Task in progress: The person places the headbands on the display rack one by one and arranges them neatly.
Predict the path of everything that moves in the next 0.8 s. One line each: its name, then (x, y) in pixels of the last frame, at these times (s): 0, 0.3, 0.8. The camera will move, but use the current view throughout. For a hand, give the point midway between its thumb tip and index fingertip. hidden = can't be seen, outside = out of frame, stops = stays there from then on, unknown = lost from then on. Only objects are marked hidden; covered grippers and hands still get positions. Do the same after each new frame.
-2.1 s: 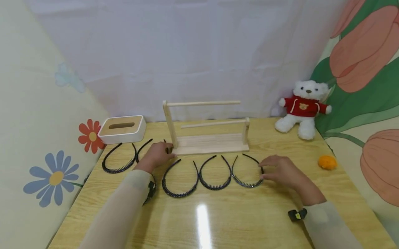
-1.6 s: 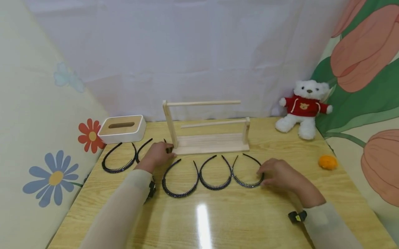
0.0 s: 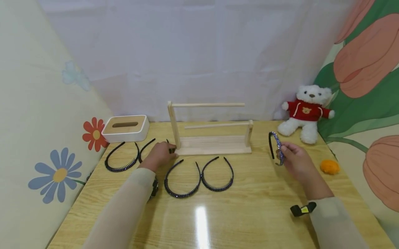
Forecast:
sparkly blue headband: (277, 148) (276, 141) (269, 122)
right hand: (264, 145) (269, 136) (264, 120)

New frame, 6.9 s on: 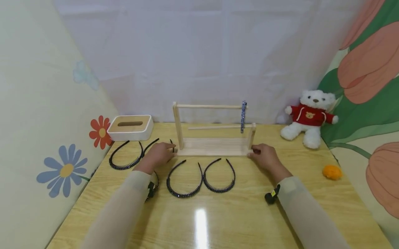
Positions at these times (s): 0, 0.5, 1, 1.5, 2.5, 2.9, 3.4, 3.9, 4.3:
sparkly blue headband: (156, 184) (156, 184) (156, 184) (144, 185) (152, 176) (156, 169) (164, 158) (180, 145) (178, 133)
left hand: (164, 148) (138, 156) (130, 172) (135, 198) (134, 177) (138, 161) (148, 151) (163, 138) (158, 124)

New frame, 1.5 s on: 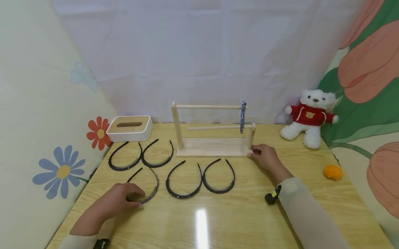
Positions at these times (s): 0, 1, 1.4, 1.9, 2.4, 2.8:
sparkly blue headband: (142, 187) (149, 178) (154, 170) (161, 159) (178, 146) (176, 133)
left hand: (134, 199) (133, 179) (137, 162) (146, 152) (162, 139) (157, 124)

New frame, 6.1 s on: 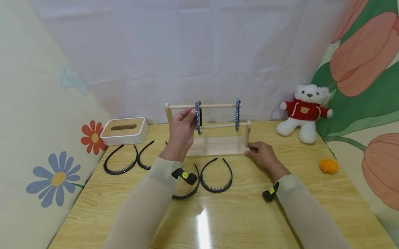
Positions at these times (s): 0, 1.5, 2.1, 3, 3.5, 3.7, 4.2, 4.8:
sparkly blue headband: (198, 118) (227, 117) stops
black toothed headband: (187, 189) (187, 189) (187, 189) (187, 189) (187, 189) (187, 189) (187, 189) (183, 182)
left hand: (183, 109) (212, 110) (214, 110) (210, 111) (198, 134) (187, 152) (172, 184) (165, 198)

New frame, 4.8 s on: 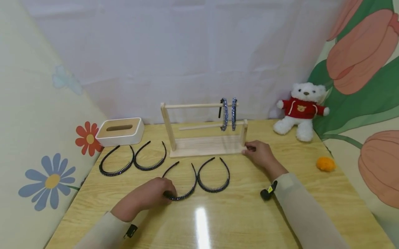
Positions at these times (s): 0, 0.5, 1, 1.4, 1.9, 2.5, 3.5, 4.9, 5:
black toothed headband: (180, 183) (178, 176) (172, 164) (168, 158) (150, 140) (132, 99) (180, 96) (211, 115) (212, 115)
left hand: (162, 199) (161, 184) (156, 158) (151, 152) (131, 133) (112, 93) (162, 90) (197, 112) (198, 112)

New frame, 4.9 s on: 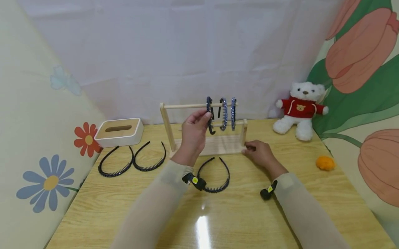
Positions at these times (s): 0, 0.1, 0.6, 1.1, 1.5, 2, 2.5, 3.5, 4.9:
black toothed headband: (214, 176) (214, 176) (214, 176) (214, 176) (214, 176) (214, 176) (214, 176) (212, 175) (141, 143)
left hand: (197, 112) (198, 112) (200, 112) (200, 111) (200, 112) (197, 114) (197, 148) (190, 185) (127, 137)

